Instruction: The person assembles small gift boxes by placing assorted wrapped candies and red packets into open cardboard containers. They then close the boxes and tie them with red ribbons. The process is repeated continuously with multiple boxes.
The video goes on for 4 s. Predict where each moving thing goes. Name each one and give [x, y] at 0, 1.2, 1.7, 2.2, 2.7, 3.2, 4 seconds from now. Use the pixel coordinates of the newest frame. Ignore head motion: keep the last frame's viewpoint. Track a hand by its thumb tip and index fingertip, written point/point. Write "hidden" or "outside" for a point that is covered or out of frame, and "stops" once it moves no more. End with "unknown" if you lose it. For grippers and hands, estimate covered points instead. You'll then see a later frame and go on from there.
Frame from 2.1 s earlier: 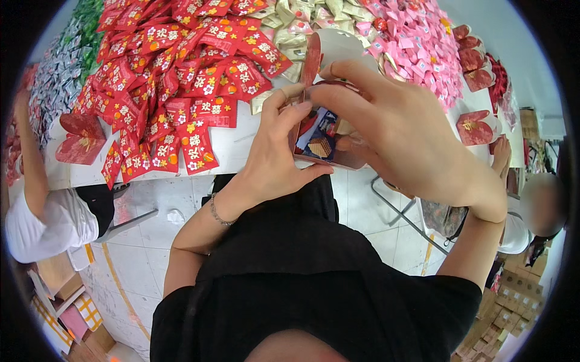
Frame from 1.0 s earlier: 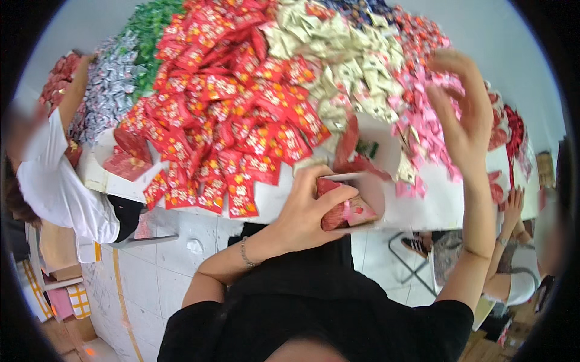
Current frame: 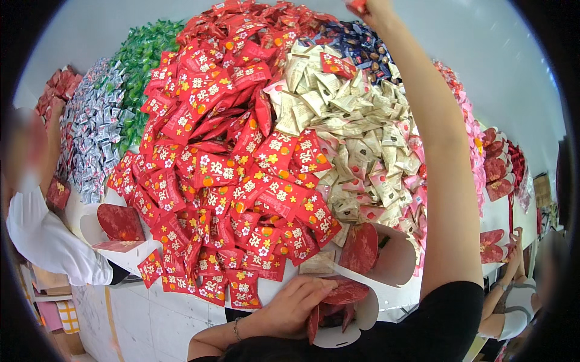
red cardboard gift box: [343, 311] [323, 305] [326, 309] [318, 307] [321, 313] [316, 313] [358, 287]
handful of assorted wrapped candies: hidden [325, 306] [325, 308] [321, 306] [320, 314] [324, 316] [363, 295]
handful of assorted wrapped candies: [359, 6] [370, 61] [417, 67] [407, 72] [453, 86] [462, 97] [377, 243]
left hand: [320, 319]/[332, 282] [322, 319]/[323, 279] [320, 320]/[325, 278] [320, 314]/[316, 279] [319, 312]/[312, 281] [315, 310]/[312, 287] [346, 311]/[366, 280]
right hand: outside [372, 67]/[366, 59] [416, 75]/[417, 66] [407, 69]/[408, 67] [442, 78]/[442, 77] [460, 82]/[460, 81] [385, 247]/[377, 235]

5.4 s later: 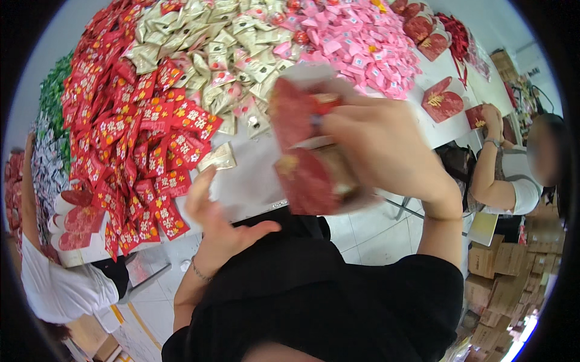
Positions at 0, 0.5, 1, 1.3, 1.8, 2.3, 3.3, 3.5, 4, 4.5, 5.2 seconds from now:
red cardboard gift box: [322, 176] [437, 143] [447, 101] [443, 87] [441, 54] [437, 48] [446, 54] stops
red cardboard gift box: [308, 104] [436, 123] hidden hidden hidden hidden hidden hidden hidden hidden hidden
red cardboard gift box: hidden hidden hidden hidden hidden hidden [83, 208] [83, 208] [83, 208] [69, 199] [295, 170]
red cardboard gift box: hidden hidden hidden hidden hidden hidden [72, 229] [72, 229] [72, 229] [65, 221] [218, 186]
left hand: [280, 223]/[216, 186] [248, 207]/[209, 178] [243, 209]/[213, 183] [244, 212]/[218, 185] [244, 209]/[219, 182] [259, 205]/[230, 184] [266, 213]/[253, 207] [261, 212]/[250, 208] [78, 226]/[51, 226] [59, 231]/[56, 224] [246, 240]/[238, 216]
right hand: [347, 148]/[342, 137] [459, 127]/[460, 123] [479, 96]/[491, 100] [434, 84]/[464, 90] [429, 55]/[457, 63] [430, 60]/[439, 53] outside outside [410, 180]/[406, 176] [312, 115]/[301, 101] [310, 236]/[349, 113]

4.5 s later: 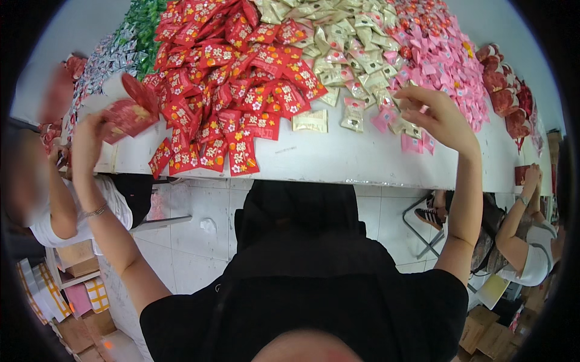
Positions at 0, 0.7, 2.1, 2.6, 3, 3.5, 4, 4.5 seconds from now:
red cardboard gift box: [134, 101] [385, 149] [355, 110] stops
red cardboard gift box: [120, 119] [325, 132] [296, 111] stops
left hand: [108, 125]/[108, 118] [321, 194]/[336, 162] [237, 136]/[220, 108] [240, 143]/[218, 114] [237, 139]/[217, 118] [234, 141]/[212, 117] [228, 131]/[210, 113] [228, 130]/[209, 113]
right hand: [407, 114]/[400, 100] [386, 206]/[437, 121] outside outside outside outside outside outside

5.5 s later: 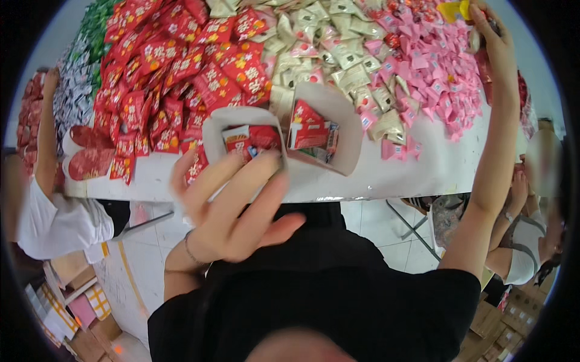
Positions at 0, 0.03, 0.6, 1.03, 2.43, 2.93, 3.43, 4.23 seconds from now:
red cardboard gift box: [324, 129] [324, 129] [324, 129] [316, 145] hidden [505, 94] stops
red cardboard gift box: [245, 145] [245, 145] [243, 146] [238, 150] [236, 163] [246, 159] stops
handful of assorted wrapped candies: [471, 18] [466, 22] [349, 117] [310, 155] hidden hidden hidden hidden
left hand: [286, 211]/[262, 169] [306, 203]/[289, 157] [297, 173]/[303, 167] [291, 174]/[299, 167] [256, 201]/[200, 185] [249, 208]/[213, 203] [248, 211]/[225, 210] [238, 198]/[225, 199]
right hand: [463, 10]/[461, 5] [455, 7]/outside [314, 100]/[310, 81] [299, 194]/[292, 120] unknown

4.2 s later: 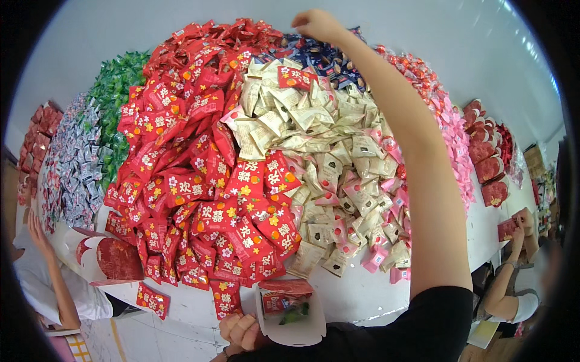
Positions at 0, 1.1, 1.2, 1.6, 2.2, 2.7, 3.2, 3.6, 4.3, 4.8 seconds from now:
red cardboard gift box: [290, 310] [290, 310] [290, 310] [290, 310] [290, 310] [290, 310] [290, 310] [290, 310] [290, 310] [311, 318]
red flowered snack packet: [297, 79] [297, 79] [297, 79] [291, 73] [202, 47] hidden hidden hidden hidden hidden
handful of assorted wrapped candies: [304, 27] [367, 52] [330, 57] [320, 68] [391, 55] [431, 53] [448, 75] [460, 95] [461, 117] [342, 348]
left hand: [267, 324]/[257, 326] [269, 323]/[254, 320] [268, 325]/[252, 322] [272, 323]/[252, 317] [269, 316]/[256, 315] [266, 317]/[253, 316] [257, 324]/[243, 318] [259, 326]/[245, 320] [293, 334]/[251, 341] [315, 328]/[316, 330]
right hand: [298, 30]/[294, 24] [351, 32]/[341, 37] [322, 69]/[320, 64] [299, 90]/[314, 65] [207, 49]/[197, 32] [423, 54]/[423, 49] [400, 79]/[400, 77] [446, 85]/[451, 92] [456, 99]/[455, 102] [327, 348]/[325, 337]

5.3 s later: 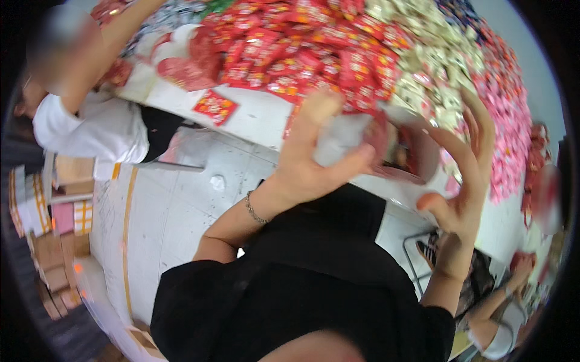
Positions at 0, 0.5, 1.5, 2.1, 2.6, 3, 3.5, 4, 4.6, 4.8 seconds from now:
red cardboard gift box: [401, 145] [423, 168] [536, 197] [532, 204] stops
red cardboard gift box: [190, 60] [194, 46] [356, 149] [356, 157] [360, 170] [360, 166] [366, 165] [371, 166] [371, 162] [380, 152]
handful of assorted wrapped candies: hidden hidden hidden [517, 101] [528, 81] [482, 38] [479, 33] [478, 12] outside outside
left hand: [358, 158]/[351, 119] [225, 59]/[162, 50] [347, 172]/[343, 140] [348, 183]/[338, 156] [341, 183]/[336, 135] [325, 176]/[331, 131] [332, 184]/[337, 131] [336, 192]/[346, 136] [341, 197]/[346, 134] [354, 182]/[358, 123]
right hand: [405, 209]/[434, 123] [416, 178]/[473, 152] [535, 181]/[547, 196] [513, 105]/[518, 99] [516, 67]/[513, 72] [480, 43]/[477, 31] [473, 39]/[473, 28] outside/[474, 1] outside outside

